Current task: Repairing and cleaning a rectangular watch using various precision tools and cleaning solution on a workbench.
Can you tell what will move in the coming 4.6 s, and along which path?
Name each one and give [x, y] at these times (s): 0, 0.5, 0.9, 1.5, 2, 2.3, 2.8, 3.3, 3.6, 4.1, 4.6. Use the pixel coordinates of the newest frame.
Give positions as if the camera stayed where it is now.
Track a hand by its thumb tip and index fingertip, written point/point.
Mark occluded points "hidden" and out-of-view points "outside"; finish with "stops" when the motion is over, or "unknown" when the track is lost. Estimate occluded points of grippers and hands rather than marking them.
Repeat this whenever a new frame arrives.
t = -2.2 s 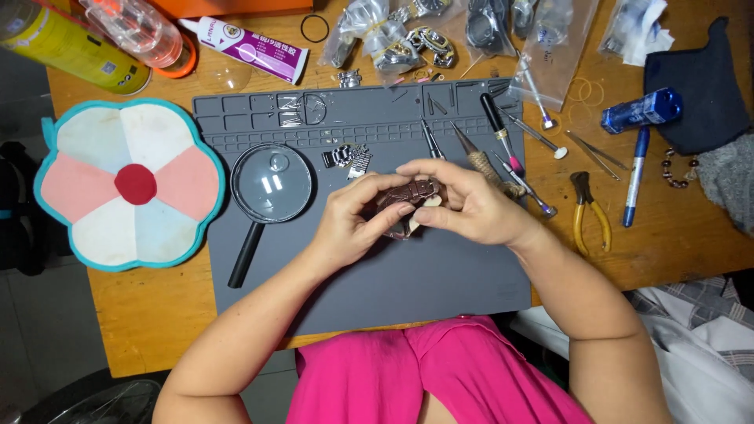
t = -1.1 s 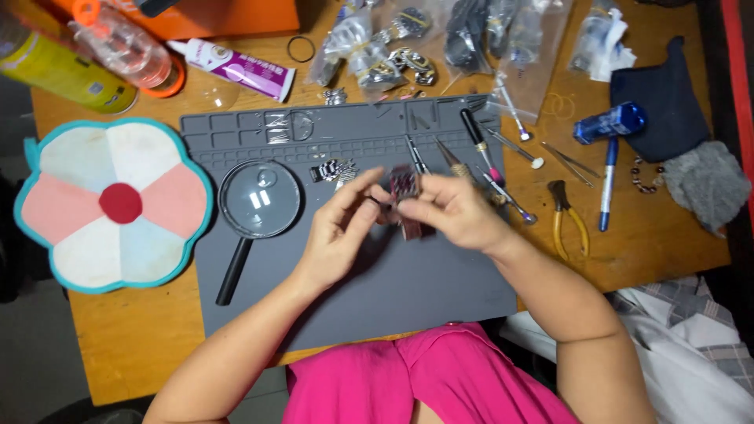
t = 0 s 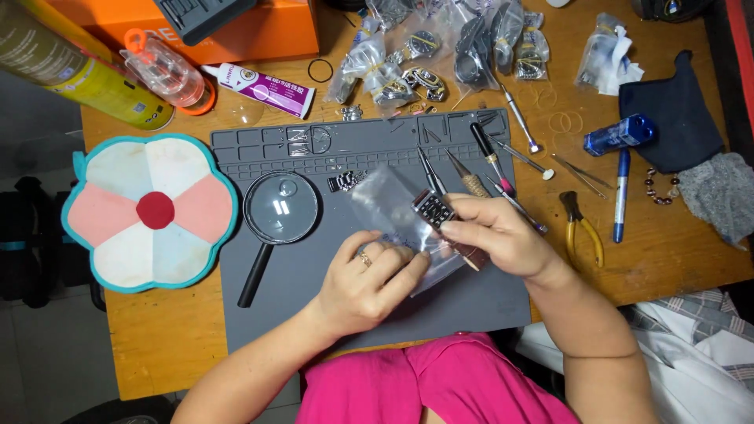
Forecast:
rectangular watch with brown leather strap: [449, 226] [501, 202] [479, 229] [423, 285] [432, 313] [437, 319] [431, 309] [439, 325] [501, 223] [412, 282] [427, 275]
clear zip bag: [401, 224] [414, 272] [411, 263] [398, 254] [409, 270] [394, 286] [392, 299] [401, 280] [399, 275] [406, 278] [447, 252]
left hand: [411, 263]/[426, 253] [410, 269]/[387, 276] [399, 248]/[410, 246] [397, 250]/[380, 265] [418, 290]/[411, 242] [417, 318]/[428, 266] [414, 342]/[438, 266] [416, 313]/[431, 273] [422, 302]/[437, 257] [415, 311]/[435, 284] [426, 297]/[440, 294]
right hand: [444, 228]/[445, 243] [494, 212]/[512, 190] [466, 240]/[466, 222] [434, 278]/[416, 265] [432, 308]/[415, 297] [433, 322]/[425, 311] [434, 307]/[422, 298] [440, 324]/[430, 316] [498, 235]/[495, 217] [433, 306]/[409, 266] [458, 216]/[461, 201]

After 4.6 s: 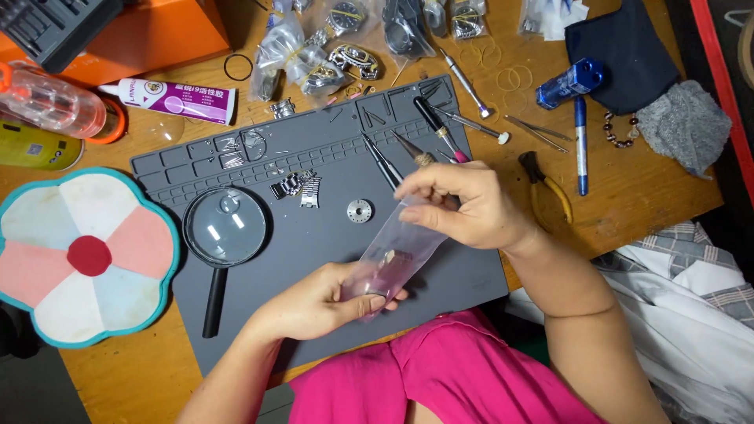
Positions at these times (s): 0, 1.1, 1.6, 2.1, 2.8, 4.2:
rectangular watch with brown leather strap: [383, 277] hidden hidden [343, 240] stops
clear zip bag: [395, 253] [376, 208] [378, 200] [357, 228] stops
blue and white marker pen: [581, 146] [581, 146] [582, 148] [599, 182] [434, 181] [484, 201]
left hand: [385, 300]/[401, 294] [368, 252]/[348, 203] [400, 282]/[378, 217] [422, 331]/[409, 252] [381, 283]/[372, 275] [398, 275]/[390, 276]
right hand: [400, 212]/[400, 195] [373, 180]/[376, 171] [592, 157]/[611, 138] [580, 185]/[580, 177] [401, 181]/[397, 172] [481, 219]/[496, 211]

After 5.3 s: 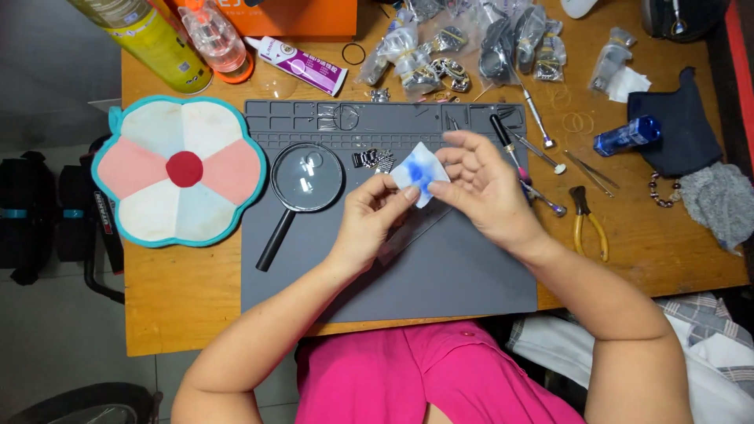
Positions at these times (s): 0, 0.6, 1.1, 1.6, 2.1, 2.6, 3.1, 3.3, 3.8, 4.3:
white cotton pad with blue stain: [421, 173] outside [489, 14] [443, 59] [393, 108] [420, 160] [444, 208] [426, 190] [556, 159] [458, 167]
white plastic bottle: [580, 6] [580, 6] outside outside [392, 154] [411, 199] [407, 205] [399, 207] [392, 198] [388, 203]
small white bottle cap: hidden hidden hidden hidden [425, 137] [450, 193] [449, 205] [448, 206] [552, 182] [572, 183]
left hand: [414, 191]/[412, 192] [411, 190]/[427, 166] [419, 187]/[409, 151] [401, 178]/[386, 141] [405, 205]/[338, 155] [390, 220]/[393, 161] [388, 232]/[402, 171] [386, 235]/[400, 170] [380, 231]/[379, 161] [376, 234]/[386, 162]
right hand: [433, 188]/[442, 143] outside unknown

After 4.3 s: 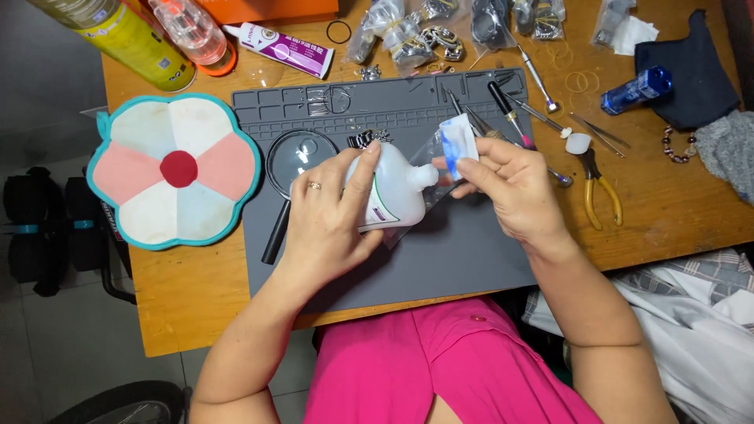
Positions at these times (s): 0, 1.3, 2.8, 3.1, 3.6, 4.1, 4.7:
white cotton pad with blue stain: [457, 144] [500, 145] [492, 166] [505, 148] [470, 147] [462, 166] [482, 193]
white plastic bottle: [383, 188] [427, 192] [410, 195] [410, 197] [412, 197] [413, 203] [420, 228]
small white bottle cap: [577, 144] [577, 144] [486, 188] [492, 169] [475, 177] [471, 188] [486, 211]
left hand: [376, 221]/[377, 145] [423, 233]/[420, 136] [406, 228]/[429, 156] [410, 237]/[415, 150] [411, 243]/[413, 146] [403, 243]/[415, 148] [417, 272]/[433, 163]
right hand: [459, 159]/[451, 145] [503, 167]/[502, 158] [483, 204]/[498, 118] [496, 190]/[550, 96] [481, 184]/[501, 97] [471, 206]/[503, 116] [487, 232]/[507, 131]

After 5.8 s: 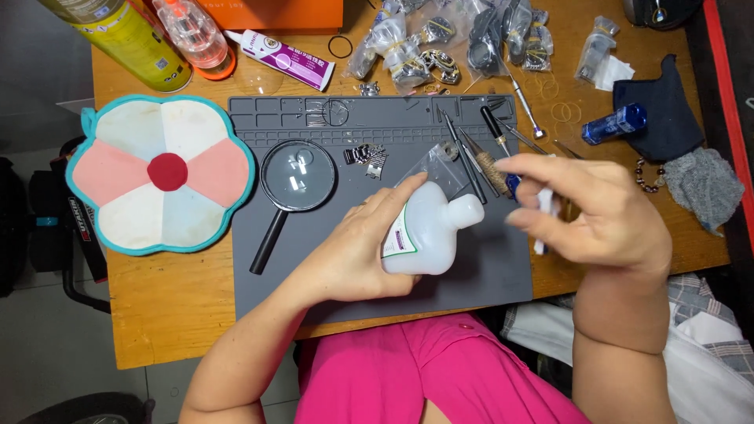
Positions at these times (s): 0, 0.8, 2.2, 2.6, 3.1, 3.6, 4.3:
white cotton pad with blue stain: [545, 218] [497, 208] hidden [456, 166] [411, 199] [425, 186] [414, 203]
left hand: [409, 281]/[425, 178] [405, 270]/[423, 174] [402, 234]/[402, 206] [405, 236]/[410, 200] [399, 226]/[408, 198] [396, 228]/[408, 206] [400, 231]/[409, 205]
right hand: [512, 227]/[499, 164] [468, 230]/[470, 196] [585, 36]/[595, 18] [478, 172]/[482, 166] [438, 216]/[416, 209] [441, 202]/[427, 193] [425, 219]/[415, 205]

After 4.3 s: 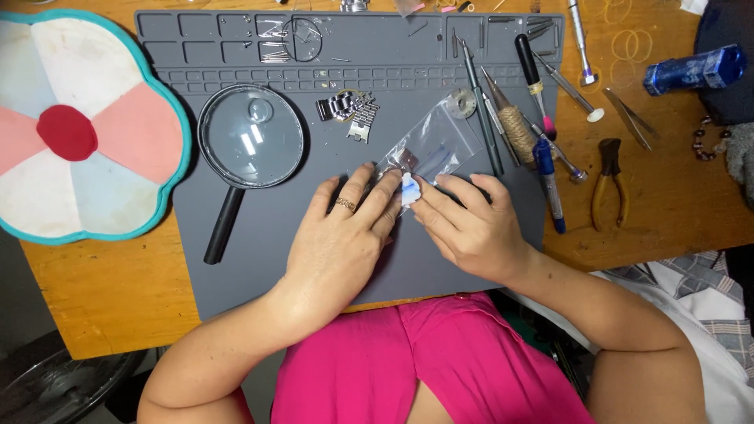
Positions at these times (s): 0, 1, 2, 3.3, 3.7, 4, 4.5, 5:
white cotton pad with blue stain: [409, 190] [469, 118] [466, 132] hidden [596, 12] [467, 180] [518, 200] [444, 202]
labeled zip bag holding a metal watch: hidden hidden hidden hidden [571, 12] [426, 217] [460, 197] [470, 191]
left hand: [389, 225]/[402, 191] [386, 229]/[401, 199] [380, 247]/[393, 207] [366, 224]/[358, 204] [344, 204]/[308, 137] [420, 261]/[425, 191] [432, 261]/[435, 236] [421, 261]/[434, 232]
right hand: [421, 213]/[409, 193] [491, 141]/[468, 136] [493, 153]/[474, 136] unknown

